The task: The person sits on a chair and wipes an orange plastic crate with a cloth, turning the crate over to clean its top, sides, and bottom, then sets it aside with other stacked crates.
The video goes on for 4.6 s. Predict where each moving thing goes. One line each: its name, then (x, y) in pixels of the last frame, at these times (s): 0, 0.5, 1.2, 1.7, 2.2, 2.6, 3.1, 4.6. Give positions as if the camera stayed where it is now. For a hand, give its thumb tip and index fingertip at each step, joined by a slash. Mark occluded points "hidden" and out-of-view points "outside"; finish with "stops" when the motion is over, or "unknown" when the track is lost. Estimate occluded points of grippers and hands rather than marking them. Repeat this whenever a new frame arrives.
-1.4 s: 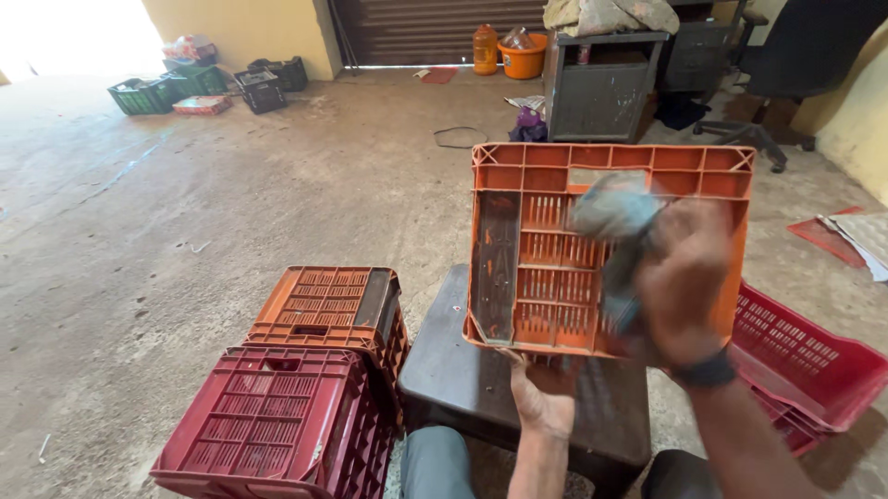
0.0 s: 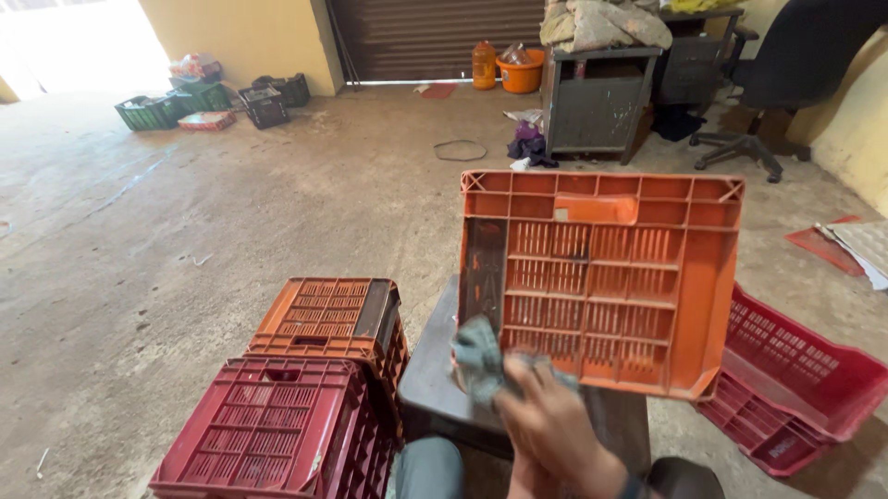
orange plastic crate: (597, 283) (594, 256) (610, 270) (575, 305) (580, 299) (581, 282) (581, 291) (585, 298)
blue-grey cloth: (486, 360) (566, 240) (620, 230) (599, 311) (636, 362) (687, 275) (670, 330) (536, 371)
left hand: (501, 389)/(526, 358) (507, 349)/(523, 328) (511, 345)/(536, 328) (475, 380)/(493, 342) (482, 362)/(491, 326) (489, 347)/(498, 309) (494, 348)/(508, 311) (491, 356)/(510, 328)
right hand: (505, 407)/(501, 396) (585, 214)/(578, 208) (643, 232)/(651, 210) (629, 296)/(622, 292) (664, 386)/(663, 362) (722, 282)/(730, 259) (699, 341)/(709, 313) (542, 397)/(536, 388)

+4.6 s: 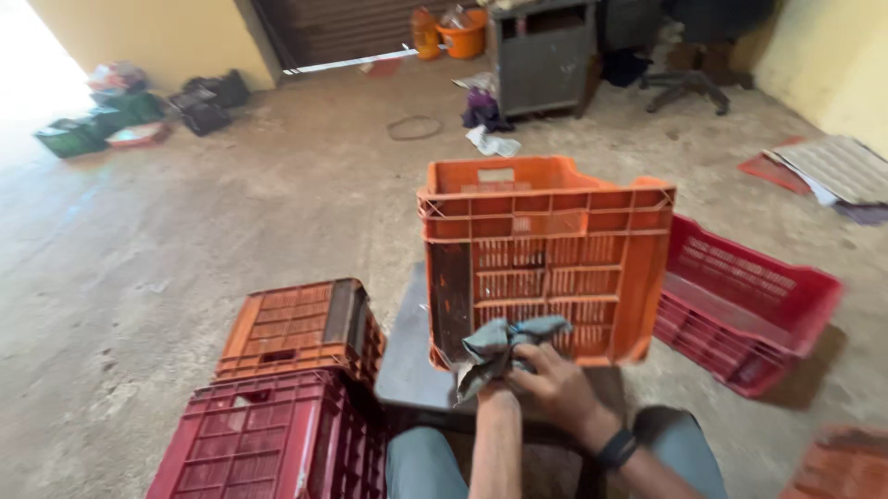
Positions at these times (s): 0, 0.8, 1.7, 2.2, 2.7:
orange plastic crate: (544, 266) (537, 268) (548, 274) (516, 290) (559, 315)
blue-grey cloth: (502, 349) (613, 295) (550, 238) (609, 360) (642, 279)
left hand: (459, 340)/(475, 308) (453, 341)/(466, 307) (456, 344)/(476, 308) (428, 378)/(452, 338) (461, 383)/(490, 344)
right hand: (511, 374)/(504, 367) (639, 306)/(633, 303) (562, 271)/(569, 255) (631, 338)/(636, 323) (670, 276)/(673, 267)

